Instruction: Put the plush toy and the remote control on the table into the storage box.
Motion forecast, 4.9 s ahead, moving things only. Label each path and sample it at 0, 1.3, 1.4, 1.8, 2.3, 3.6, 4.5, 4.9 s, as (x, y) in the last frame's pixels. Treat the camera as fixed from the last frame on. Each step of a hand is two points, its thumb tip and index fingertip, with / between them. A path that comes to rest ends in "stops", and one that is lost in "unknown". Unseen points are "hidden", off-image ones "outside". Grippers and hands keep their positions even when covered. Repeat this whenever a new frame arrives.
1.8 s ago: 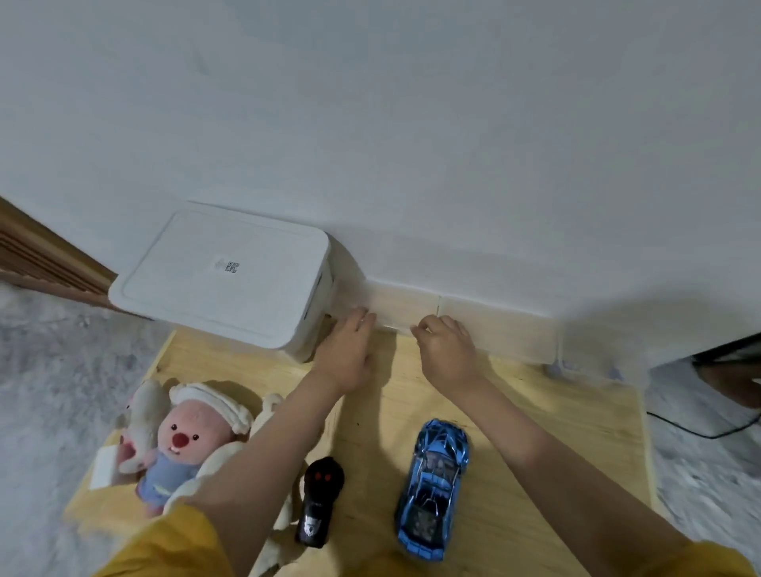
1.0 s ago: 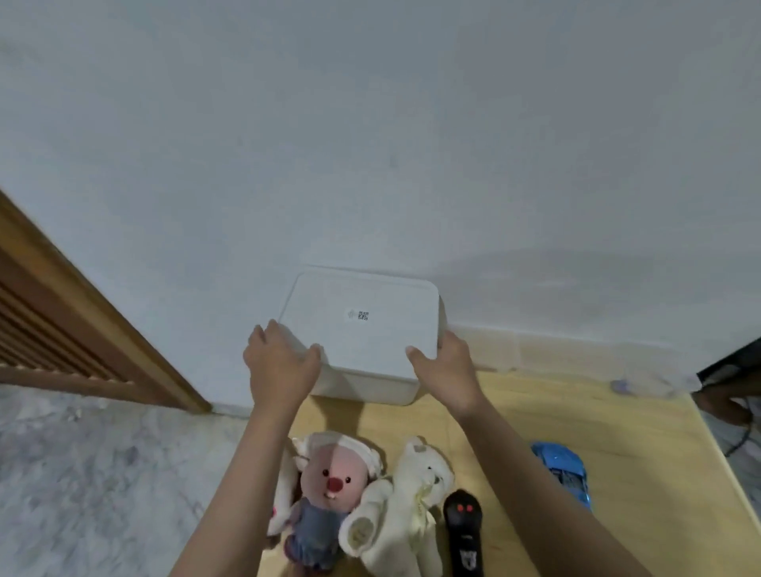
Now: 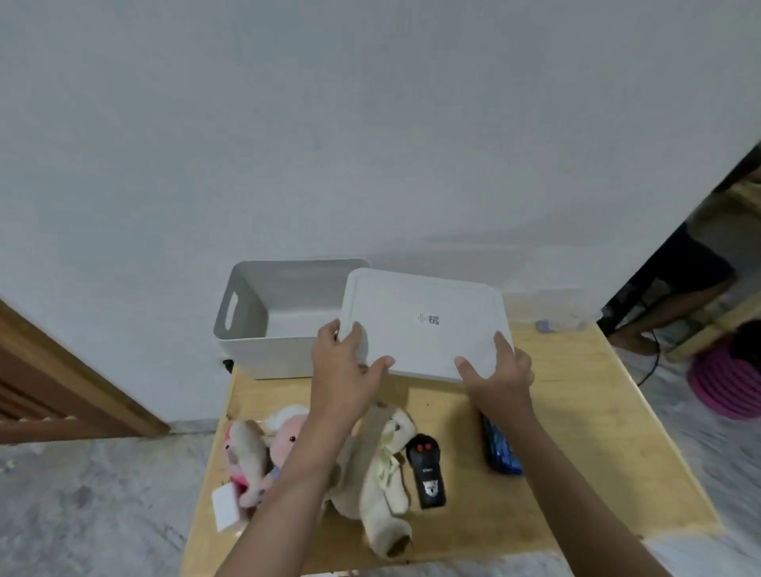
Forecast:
white storage box lid: (426, 325) (593, 464) (601, 466) (632, 461) stops
pink plush in blue dress: (287, 450) (287, 450) (287, 450) (287, 450) (306, 464) (271, 270) (307, 328) (306, 319)
white teddy bear: (376, 473) (376, 473) (376, 473) (376, 473) (376, 477) (339, 278) (347, 337) (344, 330)
left hand: (391, 355)/(356, 322) (640, 524)/(594, 482) (630, 520)/(592, 475) (436, 441)/(413, 413) (315, 457)/(315, 407) (278, 267)/(267, 223) (305, 326)/(303, 300) (306, 320)/(295, 285)
right hand: (458, 360)/(496, 335) (680, 520)/(705, 484) (663, 504)/(685, 467) (459, 442)/(466, 403) (370, 425)/(393, 399) (345, 258)/(357, 213) (345, 314)/(346, 292) (339, 306)/(345, 285)

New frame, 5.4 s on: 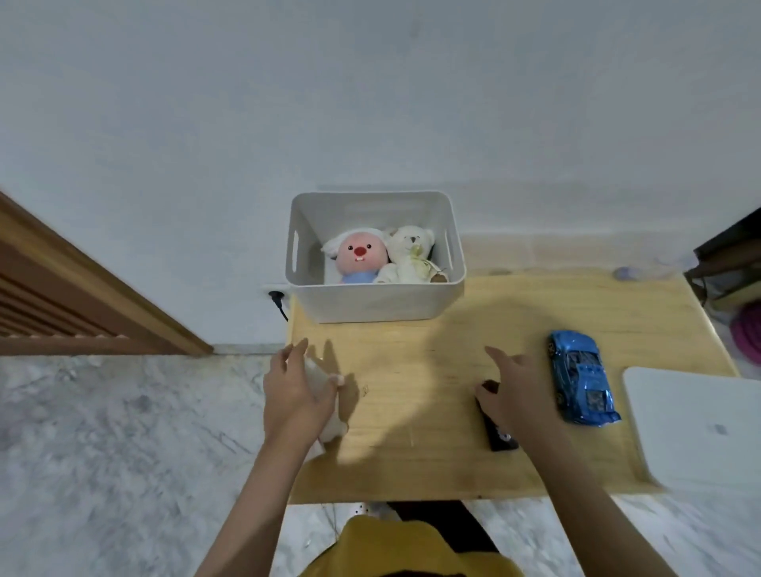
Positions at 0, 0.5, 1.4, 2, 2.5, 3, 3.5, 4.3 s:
small pink and white plush: (323, 399) (325, 399) (330, 229) (332, 264) (334, 285) (340, 276) (323, 267) (323, 267)
black remote control: (497, 419) (488, 409) (425, 239) (403, 267) (399, 275) (402, 276) stops
white charger plug: (314, 450) (314, 450) (314, 450) (314, 450) (314, 450) (314, 450) (314, 450) (346, 318)
left hand: (332, 374)/(307, 338) (342, 413)/(316, 366) (354, 238)/(327, 183) (328, 259)/(326, 253) (330, 272)/(330, 268) (333, 263)/(330, 262) (338, 270)/(323, 250) (355, 323)/(333, 287)
right hand: (472, 382)/(486, 343) (477, 420)/(491, 378) (416, 253)/(429, 202) (408, 271)/(392, 250) (398, 276)/(389, 260) (407, 281)/(392, 254) (414, 252)/(432, 225) (419, 248)/(428, 220)

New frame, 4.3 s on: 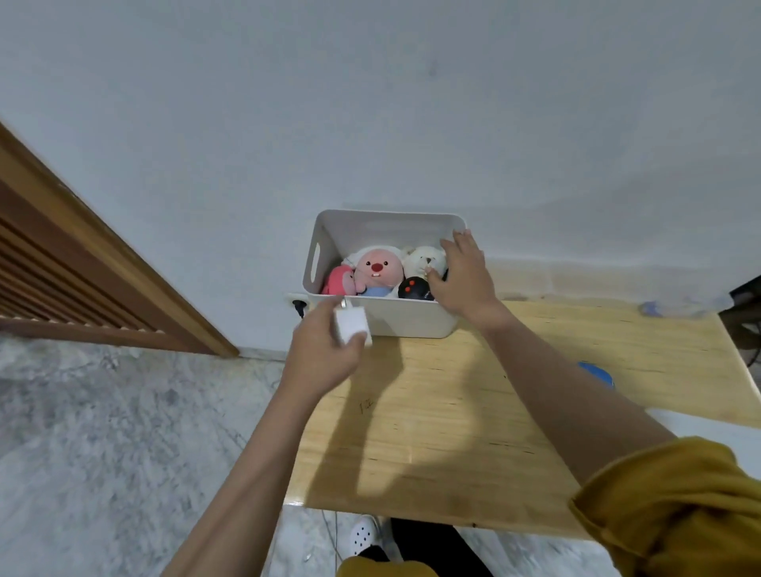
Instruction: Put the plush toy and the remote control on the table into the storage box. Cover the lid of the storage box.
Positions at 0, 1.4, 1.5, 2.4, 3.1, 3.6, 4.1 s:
white storage box lid: (716, 433) (716, 433) (716, 433) (720, 444) (459, 260) (393, 253) (395, 256)
left hand: (361, 331)/(344, 295) (529, 289)/(521, 263) (599, 325)/(587, 300) outside/(716, 467) (437, 300)/(407, 298) (350, 272)/(326, 264) (352, 272)/(326, 264)
right hand: (431, 266)/(443, 240) (556, 311)/(565, 281) (623, 353)/(633, 323) outside (507, 330)/(547, 273) (403, 302)/(445, 256) (402, 296)/(444, 256)

